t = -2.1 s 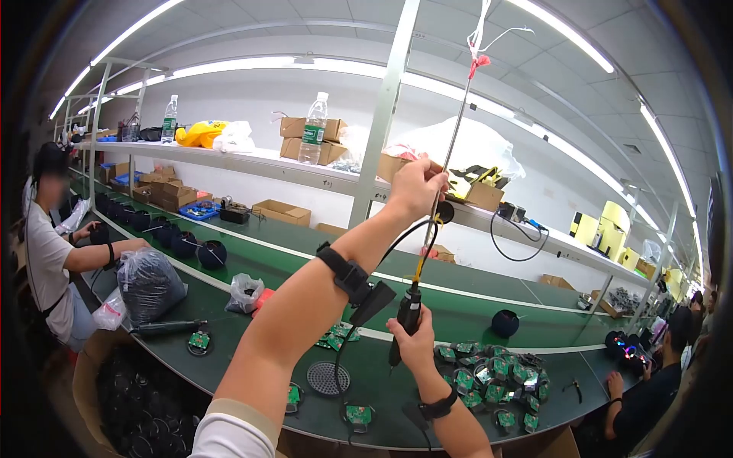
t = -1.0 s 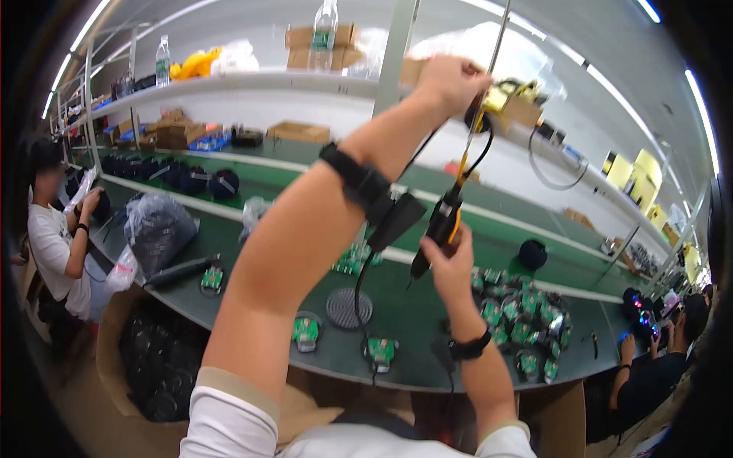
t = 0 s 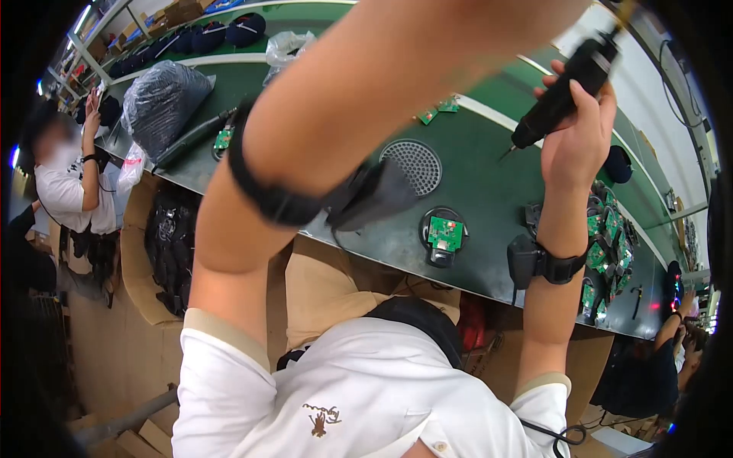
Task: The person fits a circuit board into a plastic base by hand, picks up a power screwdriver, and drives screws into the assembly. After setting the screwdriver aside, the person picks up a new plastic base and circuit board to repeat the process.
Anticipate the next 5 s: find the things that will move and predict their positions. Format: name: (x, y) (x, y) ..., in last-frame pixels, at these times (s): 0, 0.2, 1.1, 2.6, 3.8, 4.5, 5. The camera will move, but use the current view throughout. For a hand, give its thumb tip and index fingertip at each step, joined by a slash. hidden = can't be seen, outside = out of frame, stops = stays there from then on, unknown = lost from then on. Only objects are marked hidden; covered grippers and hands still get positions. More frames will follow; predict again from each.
black and orange power screwdriver: (564, 94) (564, 94) (483, 109) (484, 121) (509, 168) (498, 171) (496, 170)
right hand: (573, 75)/(582, 64) (557, 62)/(570, 65) (456, 95)/(456, 90) (459, 87)/(463, 87) (494, 143)/(486, 136) (481, 152)/(476, 146) (477, 150)/(470, 143)

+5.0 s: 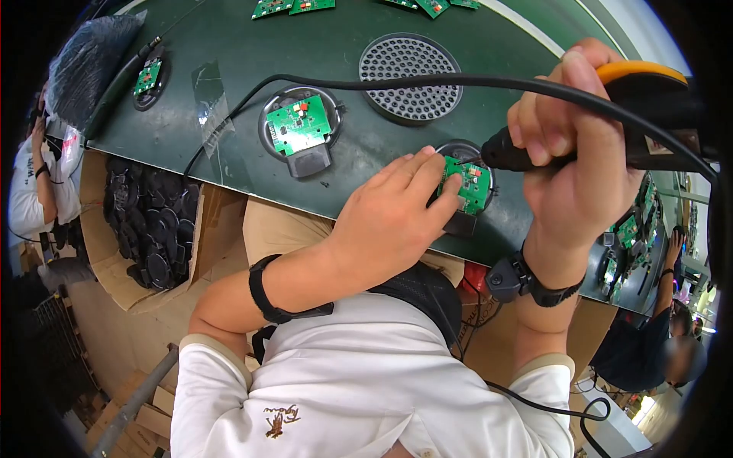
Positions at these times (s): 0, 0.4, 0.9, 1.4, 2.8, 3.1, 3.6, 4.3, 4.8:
black and orange power screwdriver: (613, 120) (610, 121) (607, 118) (599, 122) (604, 129) (604, 130) (605, 118) (622, 124) (642, 139)
left hand: (432, 229)/(457, 180) (461, 238)/(456, 182) (459, 239)/(456, 185) (461, 240)/(455, 184) (460, 222)/(461, 159) (461, 222)/(462, 158) (461, 221)/(461, 158) (465, 217)/(463, 161) (449, 159)/(450, 151)
right hand: (581, 65)/(558, 44) (588, 70)/(563, 46) (576, 68)/(551, 39) (574, 71)/(553, 54) (558, 73)/(547, 49) (565, 79)/(554, 53) (701, 207)/(550, 35) (712, 223)/(604, 34) unknown

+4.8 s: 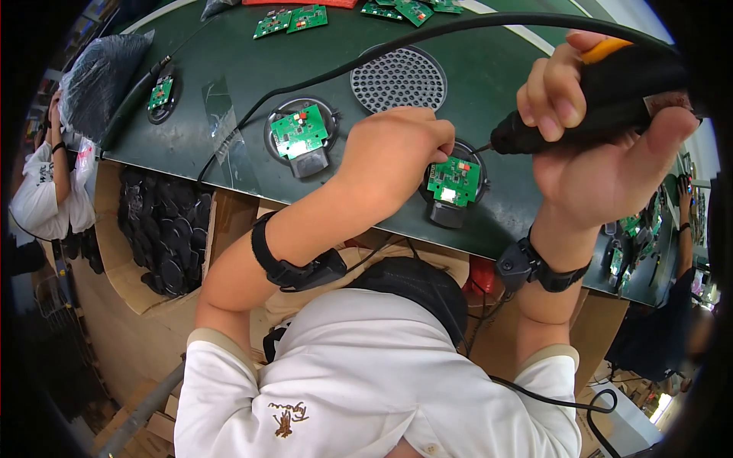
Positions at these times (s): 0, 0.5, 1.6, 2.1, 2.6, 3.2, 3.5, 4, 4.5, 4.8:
black and orange power screwdriver: (601, 101) (596, 92) (582, 81) (585, 91) (586, 98) (579, 101) (566, 104) (559, 102) (563, 93) (553, 89)
left hand: (437, 155)/(437, 147) (435, 135)/(436, 142) (436, 155)/(455, 126) (439, 161)/(453, 125) (451, 236)/(437, 154) (451, 225)/(441, 156) (452, 223)/(440, 156) (455, 229)/(440, 157) (455, 236)/(459, 169) (455, 235)/(457, 165)
right hand: (699, 164)/(578, 31) (697, 148)/(572, 23) unknown

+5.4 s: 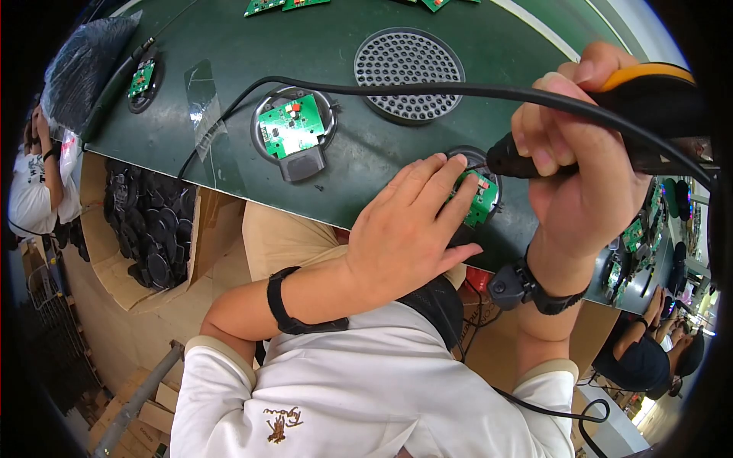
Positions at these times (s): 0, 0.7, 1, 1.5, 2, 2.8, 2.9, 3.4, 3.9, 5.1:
black and orange power screwdriver: (616, 126) (616, 121) (636, 119) hidden hidden hidden hidden hidden hidden hidden
black base and green circuit board assembly: (474, 196) (472, 197) (473, 197) (472, 195) (474, 187) hidden hidden hidden (570, 60) (570, 60)
round black plastic base: (293, 132) (293, 132) (293, 132) (293, 132) (293, 132) (293, 132) (293, 132) (293, 132) (293, 132) (403, 147)
green circuit board: (291, 127) (291, 127) (291, 127) (291, 127) (291, 127) (291, 127) (291, 127) (291, 127) hidden (405, 137)
green circuit board: (265, 6) (265, 6) (265, 6) (265, 6) (265, 6) (265, 6) (265, 6) (314, 12) (387, 32) (505, 62)
left hand: (462, 250)/(474, 180) (462, 251)/(480, 184) (463, 251)/(480, 185) (444, 246)/(484, 172) (455, 231)/(499, 162) (596, 79)/(594, 50) (588, 76)/(581, 50) outside (364, 43)/outside (401, 210)/(401, 62)
right hand: (570, 95)/(574, 55) (566, 107)/(577, 63) (553, 91)/(550, 38) unknown

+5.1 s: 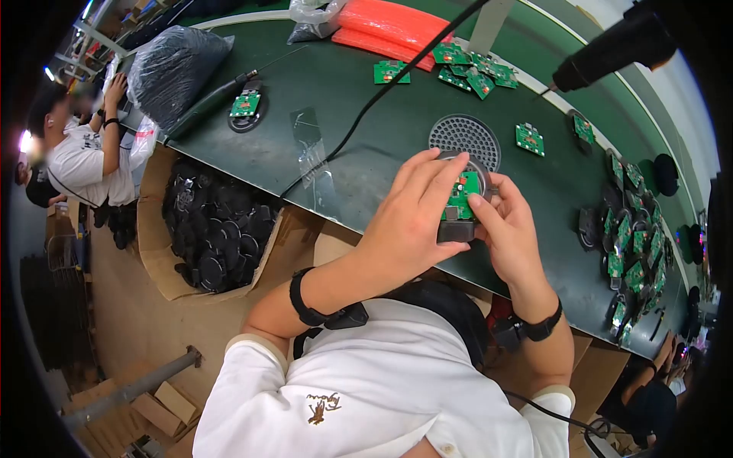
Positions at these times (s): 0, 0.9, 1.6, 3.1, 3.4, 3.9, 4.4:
round black plastic base: (459, 202) (491, 247) stops
green circuit board: (460, 196) (492, 248) stops
left hand: (455, 241)/(467, 155) (469, 253)/(480, 227) (436, 230)/(441, 216) (472, 255)/(479, 226) stops
right hand: (475, 195)/(471, 176) (499, 261)/(506, 232) (493, 253)/(498, 231) (493, 255)/(503, 235) stops

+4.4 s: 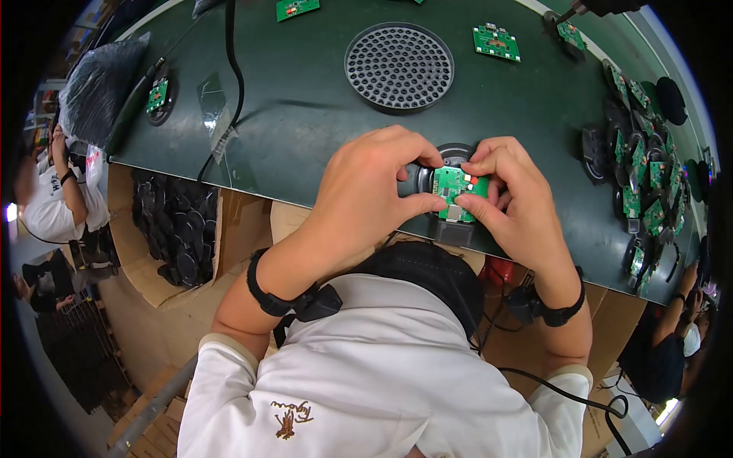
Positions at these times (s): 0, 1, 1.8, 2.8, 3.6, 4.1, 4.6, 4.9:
left hand: (433, 207)/(431, 165) (431, 204)/(431, 164) (432, 204)/(433, 163) (428, 208)/(431, 165) (422, 213)/(433, 163) (426, 215)/(433, 167) (429, 225)/(432, 156) (431, 247)/(441, 145)

